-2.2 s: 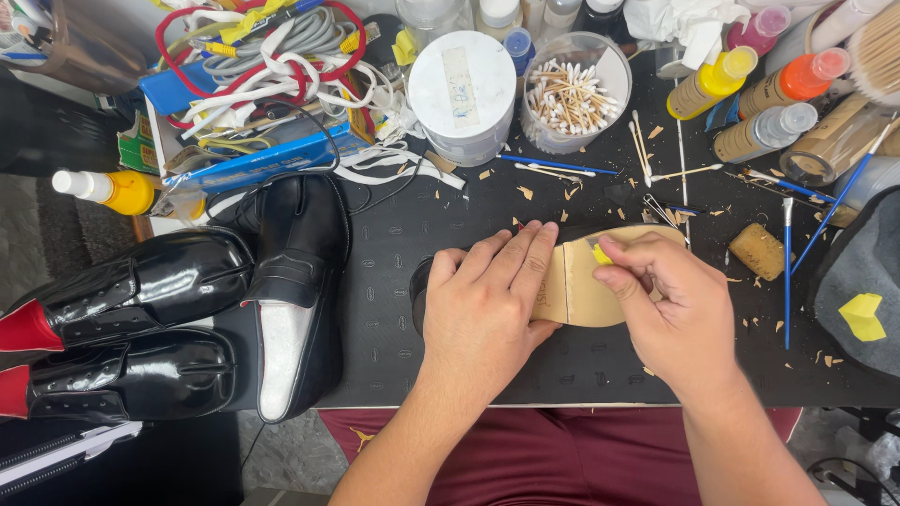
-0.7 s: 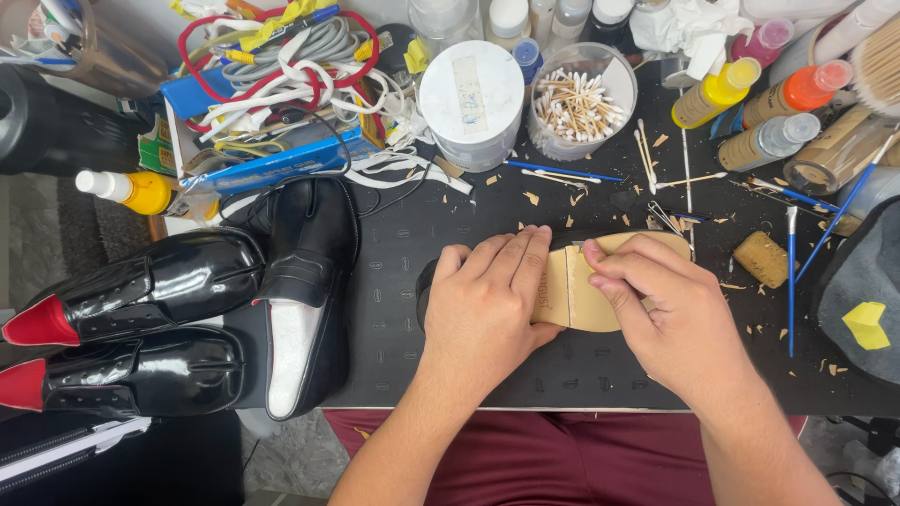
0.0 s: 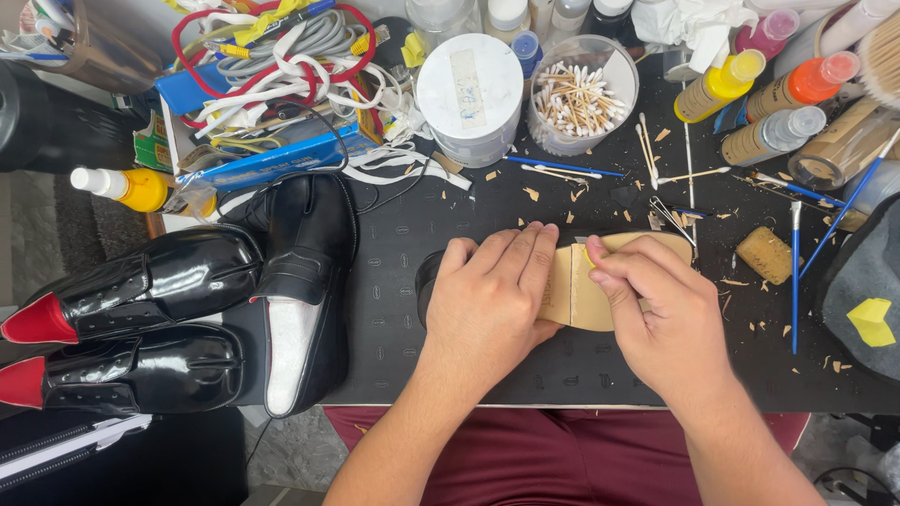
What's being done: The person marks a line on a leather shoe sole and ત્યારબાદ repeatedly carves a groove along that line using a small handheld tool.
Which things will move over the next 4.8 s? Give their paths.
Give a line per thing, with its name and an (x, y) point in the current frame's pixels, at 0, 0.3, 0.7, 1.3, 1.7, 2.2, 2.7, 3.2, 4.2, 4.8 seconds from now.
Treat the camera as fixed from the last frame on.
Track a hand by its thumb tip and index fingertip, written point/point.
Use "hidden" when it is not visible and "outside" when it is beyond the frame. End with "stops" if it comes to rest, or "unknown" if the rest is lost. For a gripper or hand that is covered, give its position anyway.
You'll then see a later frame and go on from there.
yellow craft knife: (592, 256) (585, 256) (606, 260) (604, 261) (599, 260) (595, 257) (594, 282) (606, 253) (600, 255) (611, 269)
right hand: (596, 269)/(594, 261) (603, 280)/(593, 269) (612, 278)/(611, 251) (608, 278)/(607, 251) (603, 282)/(605, 271) (606, 287)/(599, 271) (608, 302)/(596, 277) (612, 268)/(609, 250) (617, 278)/(605, 264) (626, 283)/(617, 262)

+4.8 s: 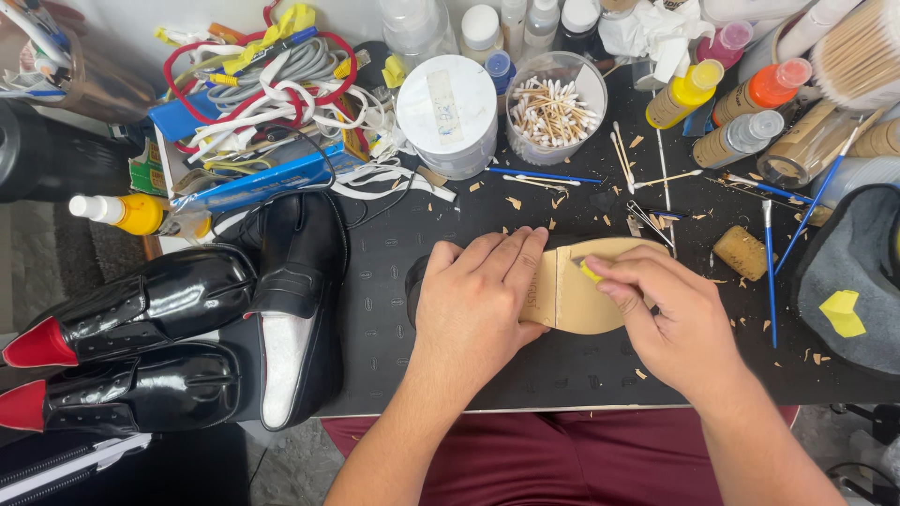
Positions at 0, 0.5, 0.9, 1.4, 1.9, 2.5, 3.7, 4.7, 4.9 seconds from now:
black shoe with tan leather sole: (547, 288) (545, 289) (540, 287) (571, 287) (552, 260) (531, 265) stops
yellow craft knife: (589, 271) (572, 257) (612, 259) (654, 283) (617, 225) (590, 248) (563, 244) (552, 249) (559, 251)
left hand: (534, 328)/(539, 228) (534, 325)/(539, 228) (552, 351)/(532, 228) (570, 245)/(557, 230) (541, 313)/(548, 214) (521, 319)/(526, 205) (530, 308)/(500, 205) (525, 312)/(504, 211) (522, 313)/(508, 212)
right hand: (604, 284)/(595, 265) (590, 275)/(577, 257) (616, 275)/(618, 242) (660, 288)/(670, 272) (621, 239)/(622, 222) (588, 251)/(584, 233) (555, 242)/(551, 225) (558, 267)/(556, 257) (566, 265)/(558, 245)

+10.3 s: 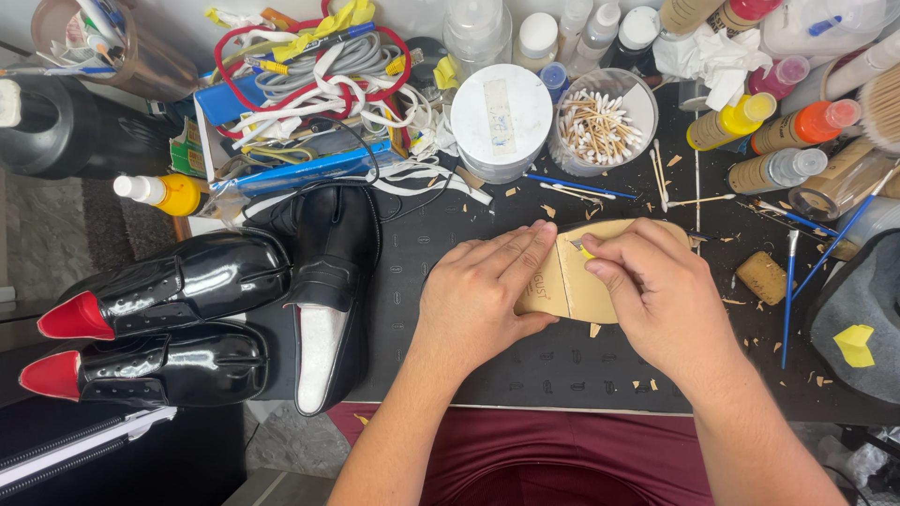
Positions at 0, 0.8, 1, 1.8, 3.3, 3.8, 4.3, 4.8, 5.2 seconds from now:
yellow craft knife: (586, 252) (578, 269) (594, 256) (575, 258) (591, 257) stops
right hand: (593, 266)/(590, 249) (590, 286)/(579, 272) (600, 266)/(595, 248) (604, 275)/(581, 259) (604, 266)/(597, 253) (596, 271)/(594, 262) (599, 285)/(590, 274) (609, 273)/(605, 262) (601, 272)/(599, 260)

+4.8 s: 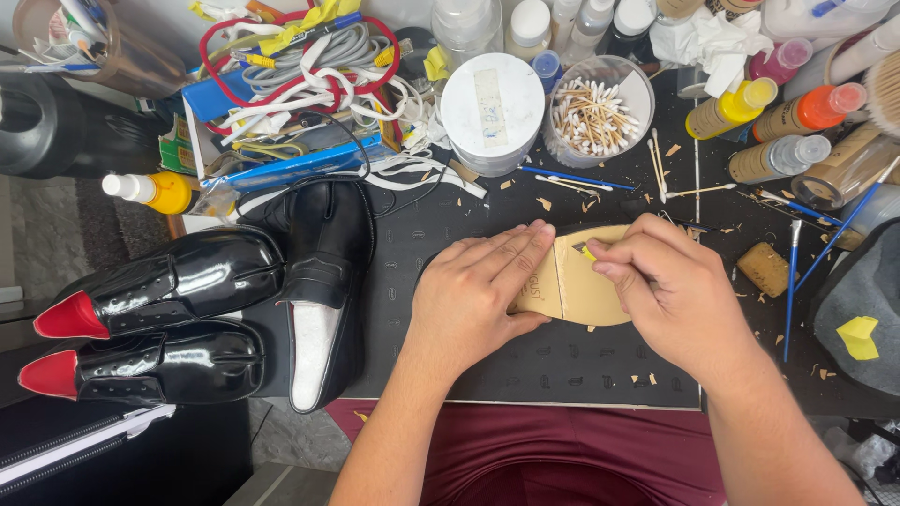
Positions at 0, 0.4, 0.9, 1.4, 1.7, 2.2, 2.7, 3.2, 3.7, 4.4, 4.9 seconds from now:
yellow craft knife: (589, 253) (583, 255) (578, 259) (589, 255) (584, 255) (579, 260) (589, 255) (580, 251) (574, 264) (584, 280) (634, 258)
left hand: (538, 319)/(549, 228) (539, 319)/(550, 231) (539, 319)/(549, 231) (536, 320)/(550, 232) (537, 320)/(551, 231) (537, 321)/(553, 234) (536, 320)/(552, 231) (536, 320)/(552, 232) (535, 322)/(551, 232) (538, 324)/(549, 230) (558, 275)/(562, 239)
right hand: (604, 266)/(600, 256) (596, 266)/(594, 254) (594, 280)/(586, 272) (604, 268)/(603, 258) (597, 268)/(593, 255) (596, 282)/(582, 270) (607, 267)/(600, 261) (596, 270)/(591, 262) (593, 282)/(588, 276) (599, 290)/(590, 275) (642, 258)/(639, 264)

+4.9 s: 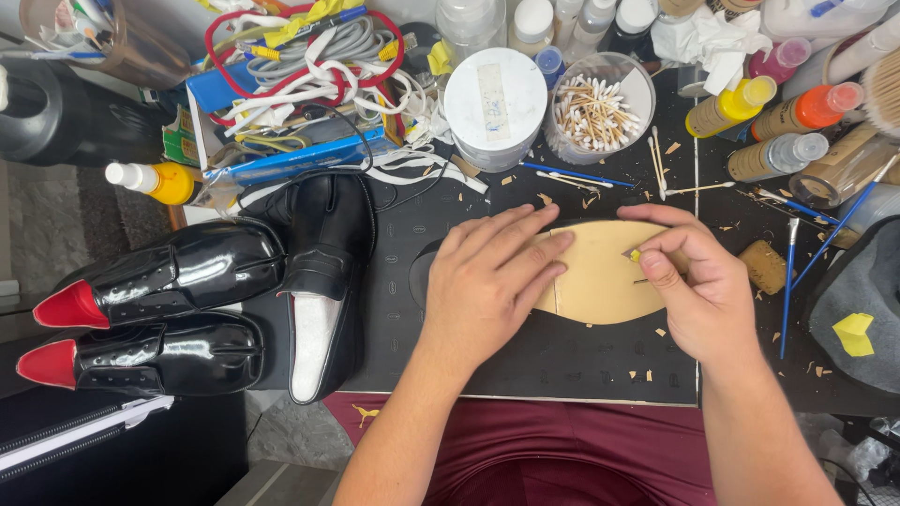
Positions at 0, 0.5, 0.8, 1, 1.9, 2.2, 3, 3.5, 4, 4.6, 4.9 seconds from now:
yellow craft knife: (636, 256) (628, 262) (630, 254) (632, 249) (613, 274) (607, 253) (604, 243) (604, 249) (600, 249) (605, 258) (604, 250)
left hand: (561, 270)/(565, 235) (546, 261)/(545, 251) (549, 294)/(536, 284) (547, 307)/(534, 244) (547, 316)/(544, 228) (556, 307)/(563, 222) (558, 308)/(571, 215) (557, 308)/(573, 218) (554, 309)/(570, 216) (548, 310)/(574, 218) (550, 308)/(578, 217)
right hand: (644, 255)/(640, 261) (636, 260)/(633, 265) (637, 252)/(633, 258) (638, 248)/(634, 252) (611, 282)/(616, 265) (601, 259)/(608, 241) (615, 262)/(609, 245) (615, 266)/(608, 260) (610, 271)/(609, 264) (628, 278)/(617, 265) (623, 270)/(612, 261)

